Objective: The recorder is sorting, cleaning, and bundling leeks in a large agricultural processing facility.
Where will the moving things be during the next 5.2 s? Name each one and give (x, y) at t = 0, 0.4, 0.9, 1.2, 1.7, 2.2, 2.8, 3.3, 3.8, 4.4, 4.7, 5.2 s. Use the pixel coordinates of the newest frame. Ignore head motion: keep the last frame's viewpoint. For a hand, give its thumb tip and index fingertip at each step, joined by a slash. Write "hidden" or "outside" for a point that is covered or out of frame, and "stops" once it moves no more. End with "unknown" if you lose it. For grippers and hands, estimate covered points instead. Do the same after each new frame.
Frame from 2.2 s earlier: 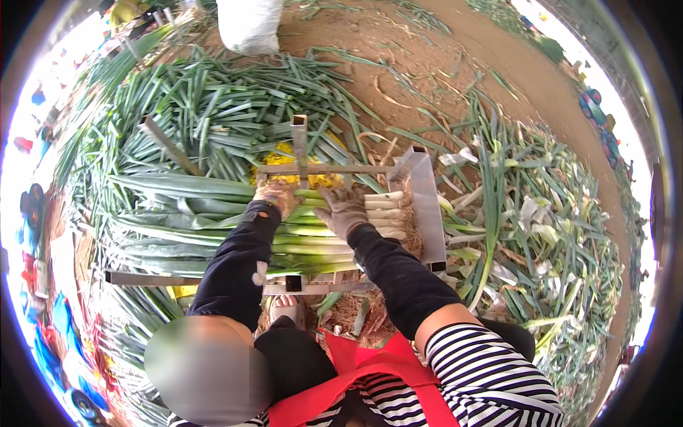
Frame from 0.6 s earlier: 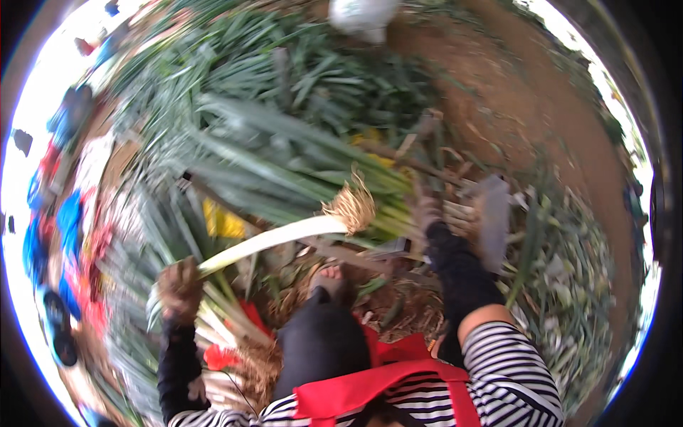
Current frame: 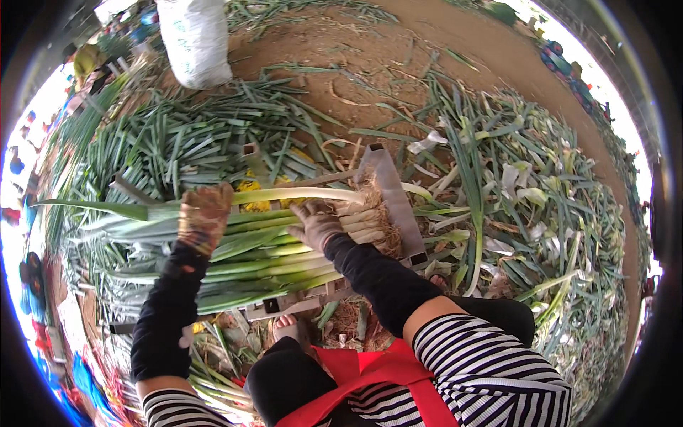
long leek with roots: (233, 197) (273, 204) (260, 204) (254, 198) (264, 208) (274, 203) (270, 210) (275, 204) stops
left hand: (222, 203)/(221, 193) (266, 211)/(262, 205) (262, 213)/(262, 198) (243, 208)/(249, 197) (264, 209)/(261, 203) (281, 211)/(266, 200) (284, 215)/(270, 206) (295, 230)/(269, 200) (295, 231)/(268, 198) (290, 227)/(264, 197) (290, 226)/(264, 198) unknown
right hand: (287, 228)/(295, 202) (286, 233)/(294, 206) (288, 230)/(296, 205) (289, 233)/(297, 206) (288, 232)/(295, 207) (297, 208)/(310, 184) (299, 213)/(309, 194) (298, 214)/(305, 192) (298, 213)/(308, 188) (314, 242)/(324, 212) (314, 237)/(324, 209) (316, 229)/(327, 202)

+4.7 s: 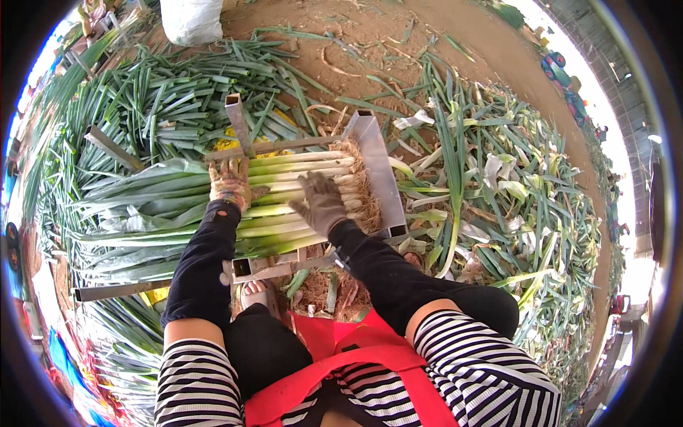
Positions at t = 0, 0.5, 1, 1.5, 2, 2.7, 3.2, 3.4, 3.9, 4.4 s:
right hand: (291, 200)/(304, 172) (293, 192)/(307, 166) (398, 124)/(383, 124) (351, 170)/(350, 175) (345, 182)/(346, 182) (370, 184)/(371, 177) (400, 178)/(406, 161) (368, 210)/(370, 194) (360, 216)/(361, 206) (358, 208)/(361, 204)

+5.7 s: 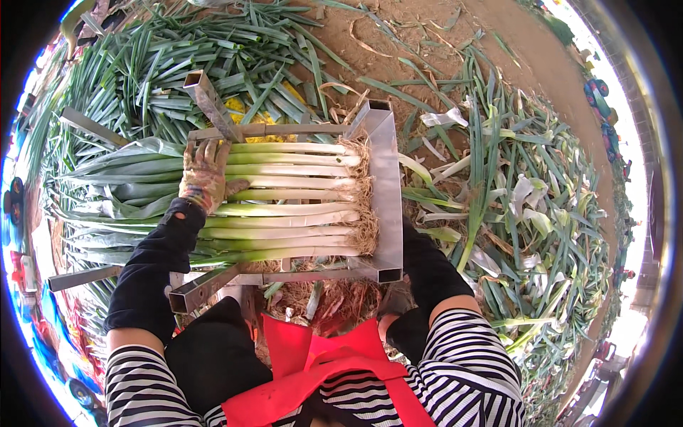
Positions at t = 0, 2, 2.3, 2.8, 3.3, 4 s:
thick leek with roots: hidden hidden hidden (113, 239) (179, 246) (185, 253)
left hand: (240, 182)/(223, 140) (175, 267)/(162, 252) (112, 180)/(149, 136) (139, 185)/(150, 177) (196, 222)/(203, 218) (226, 245)/(218, 205)
right hand: (371, 211)/(382, 190) (555, 220)/(529, 220) (322, 299)/(268, 312) (329, 197)/(332, 172) (318, 235)/(317, 213) (308, 246)/(305, 226)

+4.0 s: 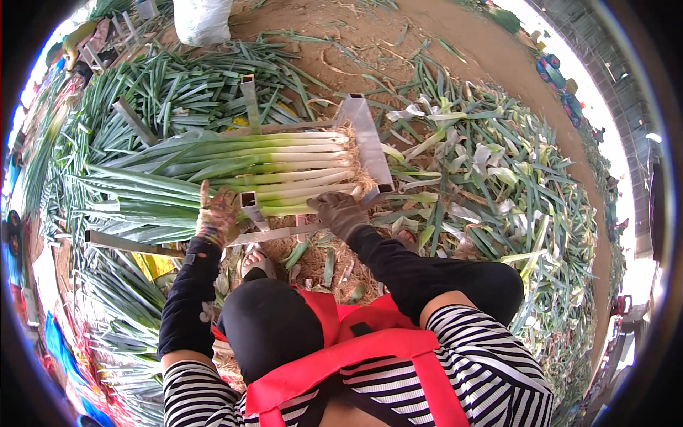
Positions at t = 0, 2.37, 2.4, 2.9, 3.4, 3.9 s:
left hand: (249, 224)/(239, 193) (231, 273)/(222, 256) (229, 282)/(220, 266) (248, 324)/(247, 320) (265, 345)/(263, 345) (212, 362)/(211, 363)
right hand: (316, 215)/(311, 202) (332, 243)/(328, 230) (332, 240)/(330, 227) (318, 190)/(314, 173) (311, 221)/(308, 210) (230, 335)/(224, 326)

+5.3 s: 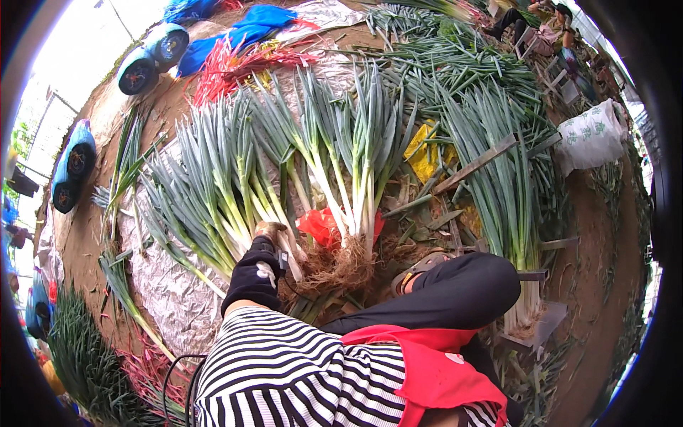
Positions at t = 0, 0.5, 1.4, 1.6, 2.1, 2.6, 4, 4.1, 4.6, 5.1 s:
leek with a bent leaf: (254, 201) (258, 190) (334, 190) (335, 190) (326, 186) (358, 192) (516, 202) (517, 206) (512, 210) (533, 207)
slender leek with pale stalk: (264, 187) (263, 173) (336, 180) (338, 183) (348, 177) (370, 183) (491, 210) (493, 213) (476, 217) (476, 217)
left hand: (284, 223)/(281, 227) (291, 197)/(296, 199) (399, 209)/(409, 203) (412, 214)/(426, 209) (390, 203)/(405, 196) (435, 206)/(452, 207) (507, 157)/(515, 135) (509, 183)/(525, 174) (495, 251)/(507, 248) (532, 239)/(528, 235)
right hand: (442, 273)/(445, 272) (458, 274)/(461, 274) (494, 240)/(490, 228) (436, 240)/(439, 223) (470, 212)/(474, 216) (478, 260)/(480, 223) (526, 306)/(533, 299) (525, 307)/(534, 300) (516, 275)/(525, 273) (539, 276)/(547, 276)

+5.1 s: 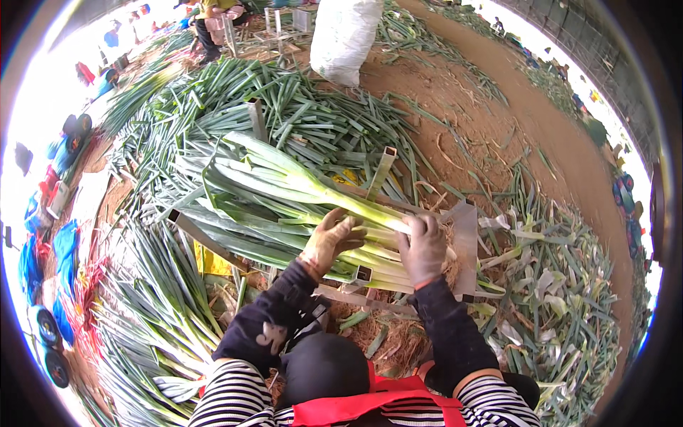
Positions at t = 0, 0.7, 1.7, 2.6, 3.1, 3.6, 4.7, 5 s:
leek with a bent leaf: (315, 190) (297, 189) (319, 190) (310, 261) (312, 265) (312, 263) hidden hidden
slender leek with pale stalk: (304, 216) (304, 216) (304, 216) (304, 216) (304, 216) (304, 216) (320, 243) (318, 244)
left hand: (348, 217)/(349, 209) (209, 179)/(240, 151) (196, 142)/(207, 141) (296, 257)/(307, 242) (320, 271)/(322, 252) (326, 275)/(327, 258) (321, 271)/(319, 261) (316, 279)/(315, 268)
right hand: (400, 229)/(408, 220) (397, 260)/(391, 260) (393, 259)/(398, 246) (373, 281)/(372, 267) (387, 289)/(389, 275) (375, 290)/(382, 274) (363, 275)/(365, 266) (374, 259)/(376, 256)

